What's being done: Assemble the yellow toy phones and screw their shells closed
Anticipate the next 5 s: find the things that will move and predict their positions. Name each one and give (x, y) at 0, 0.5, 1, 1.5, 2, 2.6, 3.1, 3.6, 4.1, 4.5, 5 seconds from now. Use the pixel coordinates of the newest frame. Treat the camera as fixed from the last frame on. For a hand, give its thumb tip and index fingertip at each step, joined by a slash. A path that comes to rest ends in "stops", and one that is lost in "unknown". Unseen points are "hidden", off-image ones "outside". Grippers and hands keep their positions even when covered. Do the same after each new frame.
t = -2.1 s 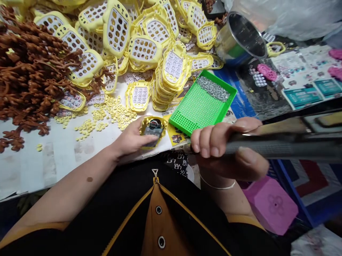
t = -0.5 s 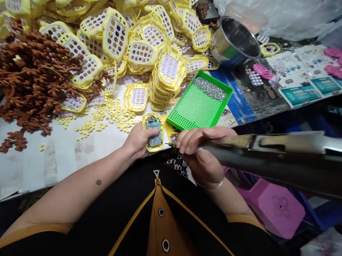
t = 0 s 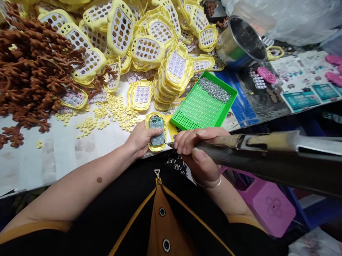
yellow phone back shell with circuit board: (156, 132) (157, 131) (156, 136) (103, 150) (70, 156) (71, 153) (78, 157) (93, 164) (94, 167) (97, 164) (96, 166)
electric screwdriver: (262, 156) (265, 160) (317, 147) (216, 135) stops
left hand: (166, 132)/(163, 123) (166, 132)/(164, 124) (167, 137)/(166, 127) (109, 150)/(112, 138) (71, 157)/(82, 143) (75, 159)/(83, 135) (82, 159)/(94, 145) (97, 167)/(106, 152) (100, 169)/(108, 157) (101, 165)/(110, 154) (100, 168)/(110, 157)
right hand: (191, 154)/(202, 138) (184, 158)/(191, 151) (284, 138)/(302, 125) (156, 138)/(156, 123) (96, 93)/(97, 95) (89, 142)/(101, 134) (94, 148)/(99, 139) (98, 140)/(106, 142) (106, 148)/(105, 152) (109, 140)/(112, 144) (110, 146)/(113, 148)

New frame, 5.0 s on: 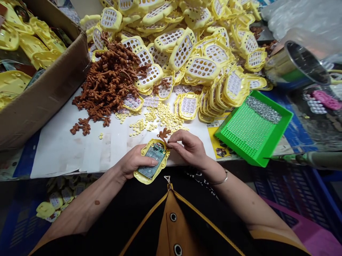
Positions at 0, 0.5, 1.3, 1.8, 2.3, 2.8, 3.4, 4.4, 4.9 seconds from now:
yellow phone back shell with circuit board: (152, 161) (154, 165) (154, 162) (153, 160) (155, 160) (151, 155) (155, 154) (153, 139) (149, 141)
yellow phone front shell with keypad: (188, 106) (188, 106) (188, 106) (188, 106) (188, 106) (188, 106) (188, 106) (171, 140) (180, 137)
brown plastic antler: (164, 134) (165, 139) (161, 141) (158, 136) (159, 137) (152, 130) (156, 128) (146, 107) (135, 114)
brown plastic antler: hidden (172, 152) (170, 147) (171, 141) (167, 141) (166, 134) (170, 132) (162, 107) (152, 112)
left hand: (159, 164)/(161, 155) (162, 170)/(165, 160) (161, 165)/(162, 155) (160, 162)/(160, 154) (163, 163)/(162, 155) (160, 156)/(159, 148) (165, 155)/(162, 147) (162, 139)/(165, 131) (157, 143)/(159, 129)
right hand: (169, 145)/(170, 147) (164, 143)/(163, 138) (162, 134)/(159, 134) (166, 145)/(169, 144) (166, 138)/(162, 134) (181, 122)/(177, 120) (167, 135)/(164, 133) (194, 157)/(182, 131) (194, 144)/(175, 131)

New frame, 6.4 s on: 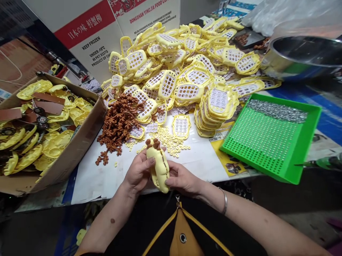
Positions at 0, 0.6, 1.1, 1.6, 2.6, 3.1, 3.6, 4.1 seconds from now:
yellow phone back shell with circuit board: (157, 168) (162, 170) (168, 166) (168, 167) (172, 172) (171, 168) (168, 172) (171, 175)
yellow phone front shell with keypad: (165, 167) (165, 178) (169, 176) (170, 176) (172, 169) (171, 166) (167, 169) (171, 171)
brown plastic antler: (149, 143) (147, 156) (160, 155) (165, 151) hidden hidden hidden hidden
brown plastic antler: (157, 144) (161, 154) (178, 153) (180, 152) (183, 169) (179, 165) (179, 165) (181, 169)
left hand: (157, 158)/(158, 145) (164, 167)/(160, 155) (172, 171)/(168, 157) (172, 171)/(167, 155) (167, 176)/(174, 169) (166, 175)/(172, 169) (172, 173)/(178, 158) (170, 179)/(178, 163)
right hand: (166, 182)/(154, 168) (166, 175)/(167, 175) (174, 168)/(171, 167) (175, 165)/(170, 163) (171, 173)/(175, 172) (169, 172)/(176, 172) (167, 168)/(172, 168) (168, 178)/(172, 173)

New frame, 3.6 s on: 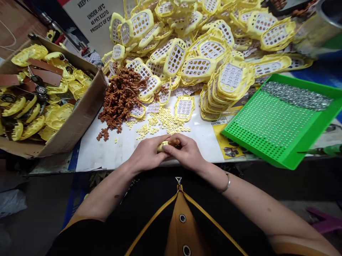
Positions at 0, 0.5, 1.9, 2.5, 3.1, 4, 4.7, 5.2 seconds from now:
yellow phone back shell with circuit board: (163, 148) (166, 150) (167, 147) (166, 160) (165, 163) (163, 166) (156, 157) (152, 155)
yellow phone front shell with keypad: (163, 144) (166, 147) (167, 145) (166, 158) (165, 160) (163, 164) (155, 153) (151, 151)
left hand: (167, 149)/(175, 136) (165, 154)/(175, 141) (162, 154)/(169, 148) (167, 161)/(170, 146) (169, 171)/(170, 143) (169, 168)/(167, 151) (151, 160)/(154, 150) (151, 158)/(154, 147)
right hand: (163, 143)/(167, 144) (162, 152)/(168, 149) (166, 150)/(167, 147) (164, 161)/(160, 158) (157, 168)/(161, 162) (158, 168)/(159, 164) (160, 162)/(159, 149) (157, 156)/(153, 150)

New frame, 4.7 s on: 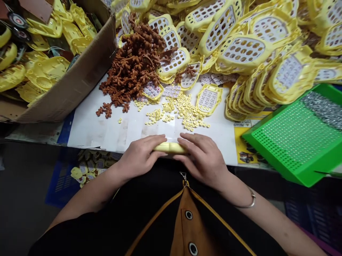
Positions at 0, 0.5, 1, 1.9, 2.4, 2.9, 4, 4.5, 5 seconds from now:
yellow phone back shell with circuit board: (170, 149) (167, 146) (176, 149) (170, 133) (171, 138) (173, 141) (178, 143) (215, 137) (254, 151)
yellow phone front shell with keypad: (170, 144) (167, 141) (176, 145) (173, 132) (175, 133) (176, 138) (183, 140) hidden hidden
brown plastic antler: hidden hidden hidden (166, 120) (150, 109) (167, 121) (161, 132) (219, 104) (267, 124)
brown plastic antler: hidden hidden hidden (166, 131) (154, 113) (169, 125) (179, 137) (238, 113) (281, 136)
left hand: (164, 151)/(169, 140) (164, 149)/(170, 137) (168, 150)/(178, 142) (186, 145)/(173, 119) (165, 121)/(164, 112) (190, 153)/(172, 118) (183, 150)/(176, 136) (229, 139)/(223, 131) (272, 158)/(256, 146)
right hand: (176, 155)/(177, 141) (174, 149)/(172, 141) (175, 154)/(173, 141) (165, 148)/(172, 120) (173, 154)/(179, 126) (175, 155)/(181, 126) (189, 151)/(182, 137) outside unknown

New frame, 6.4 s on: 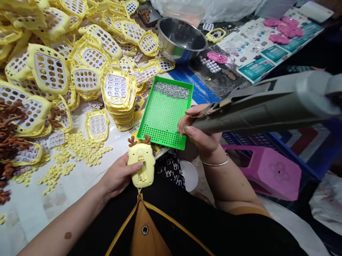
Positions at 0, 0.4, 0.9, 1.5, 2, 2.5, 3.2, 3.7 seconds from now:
yellow phone back shell with circuit board: (142, 165) (138, 173) (137, 175) (136, 176) (137, 175) (137, 174) (138, 178) (136, 181)
electric screwdriver: (262, 108) hidden hidden (196, 194) hidden (256, 120) (233, 176) hidden
brown plastic antler: (132, 141) (128, 150) (128, 151) (128, 151) (129, 150) (130, 148) (131, 152) (132, 154)
brown plastic antler: (147, 139) (142, 148) (142, 149) (142, 150) (143, 149) (143, 148) (146, 152) hidden
left hand: (145, 163)/(147, 154) (143, 172)/(144, 159) (143, 173)/(144, 159) (142, 174)/(144, 158) (142, 170)/(144, 159) (143, 170)/(143, 159) (143, 175)/(143, 163) (143, 177)/(143, 164)
right hand: (184, 130)/(186, 114) (194, 175)/(199, 152) (154, 185)/(152, 163) (140, 186)/(144, 179) (193, 156)/(200, 141) (186, 132)/(190, 116) (188, 155)/(197, 140) (135, 202)/(127, 190)

